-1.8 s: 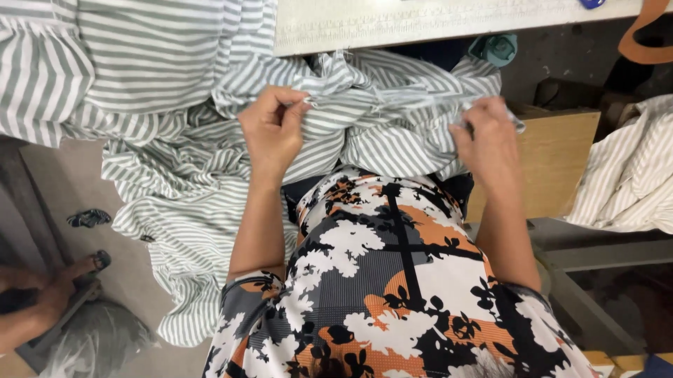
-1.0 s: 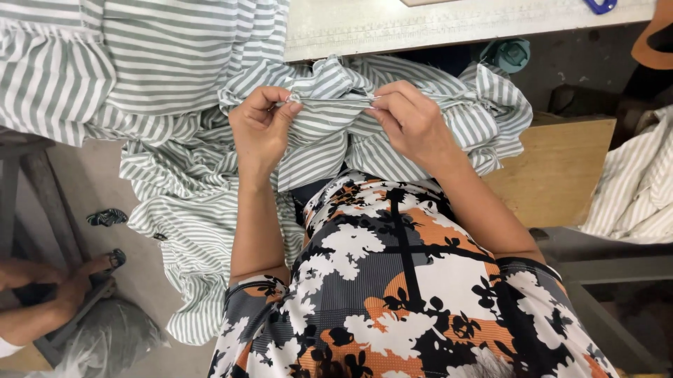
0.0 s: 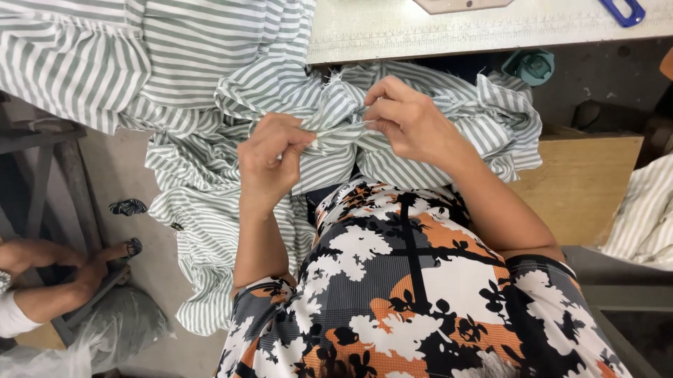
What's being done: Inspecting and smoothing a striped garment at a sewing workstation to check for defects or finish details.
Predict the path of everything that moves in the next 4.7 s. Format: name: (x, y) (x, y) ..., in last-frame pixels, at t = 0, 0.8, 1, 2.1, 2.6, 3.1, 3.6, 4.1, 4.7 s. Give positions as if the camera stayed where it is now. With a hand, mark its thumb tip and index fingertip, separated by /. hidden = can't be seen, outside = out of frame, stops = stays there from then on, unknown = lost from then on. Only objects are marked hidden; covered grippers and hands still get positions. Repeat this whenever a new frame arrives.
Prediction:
green and white striped garment: (379, 142) (413, 137) (418, 136) (409, 131) (405, 129) (411, 122) (417, 130) (419, 132) (408, 133)
left hand: (310, 133)/(313, 141) (391, 113)/(392, 120) (398, 113)/(397, 113) (353, 134)/(355, 125) (350, 117)/(346, 108) (370, 108)/(362, 91) (410, 96)/(413, 83) (408, 107)/(413, 105) (394, 95)/(396, 91)
right hand: (366, 120)/(366, 122) (431, 120)/(429, 121) (430, 111)/(433, 108) (437, 88)/(442, 101) (424, 95)/(432, 105) (419, 71)/(426, 77) (424, 104)/(423, 106) (428, 117)/(427, 118) (406, 95)/(410, 100)

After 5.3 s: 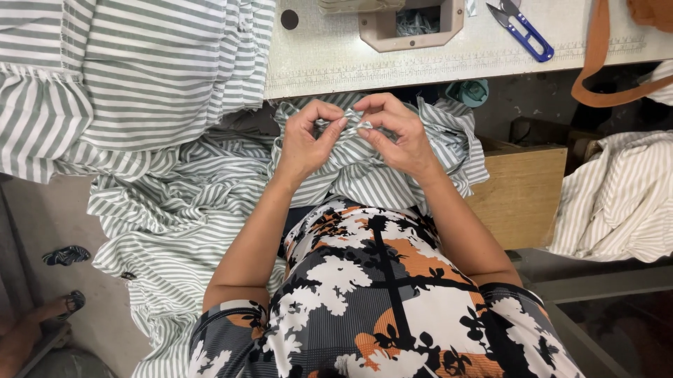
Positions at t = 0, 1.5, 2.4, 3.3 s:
green and white striped garment: (368, 158) (367, 156) (354, 158) (358, 155)
left hand: (346, 118)/(342, 117) (327, 170)/(323, 147) (285, 133)/(270, 129) (261, 141)/(262, 129)
right hand: (358, 127)/(356, 129) (405, 108)/(410, 113) (418, 109)/(429, 119) (389, 115)/(394, 119)

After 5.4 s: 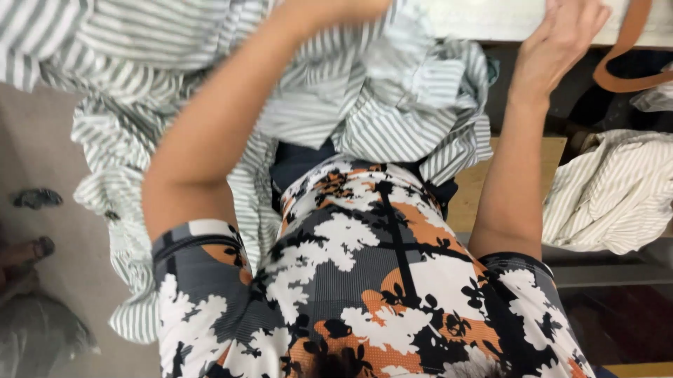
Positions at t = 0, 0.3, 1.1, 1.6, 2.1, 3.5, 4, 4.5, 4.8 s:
green and white striped garment: hidden (393, 92) (388, 105) stops
blue thread snips: hidden (540, 17) (427, 71) (432, 66) (428, 57) (416, 61) (417, 62) (406, 62) (406, 62)
right hand: (558, 5)/outside (550, 32)/(538, 36) (409, 80)/(410, 90) (409, 76)/(408, 83) (412, 66)/(409, 82) (415, 69)/(405, 89) (416, 74)/(403, 88) (408, 70)/(397, 88) (409, 71)/(402, 94)

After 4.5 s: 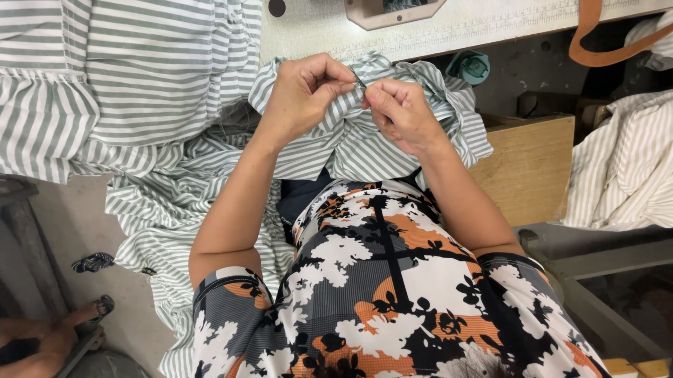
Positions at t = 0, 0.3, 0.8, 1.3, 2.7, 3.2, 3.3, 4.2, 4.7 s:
green and white striped garment: (360, 128) (361, 127) (360, 129) (352, 121) (319, 126) (290, 116) (281, 122) (321, 103) (311, 128)
blue thread snips: (363, 86) (365, 85) (363, 88) (476, 15) (477, 4) stops
left hand: (349, 83)/(353, 84) (352, 84)/(353, 84) (352, 89)/(351, 89) (299, 162)/(305, 158) unknown
right hand: (369, 92)/(365, 109) (371, 93)/(371, 113) (369, 94)/(370, 116) outside (364, 100)/(375, 77) (405, 51)/(412, 49) (398, 74)/(401, 88) (346, 13)/(350, 6) (322, 41)/(328, 48)

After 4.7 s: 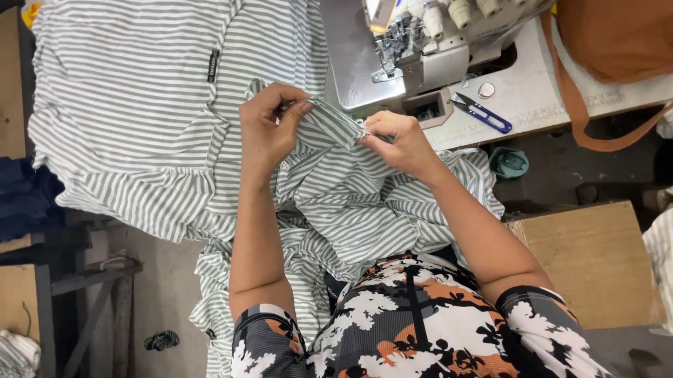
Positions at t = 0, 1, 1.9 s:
green and white striped garment: (352, 189) (363, 184) (371, 149)
left hand: (312, 99)/(310, 96) (358, 116)/(359, 118) (371, 65)/(375, 68)
right hand: (361, 137)/(365, 141) (365, 115)/(363, 114) (395, 63)/(399, 64)

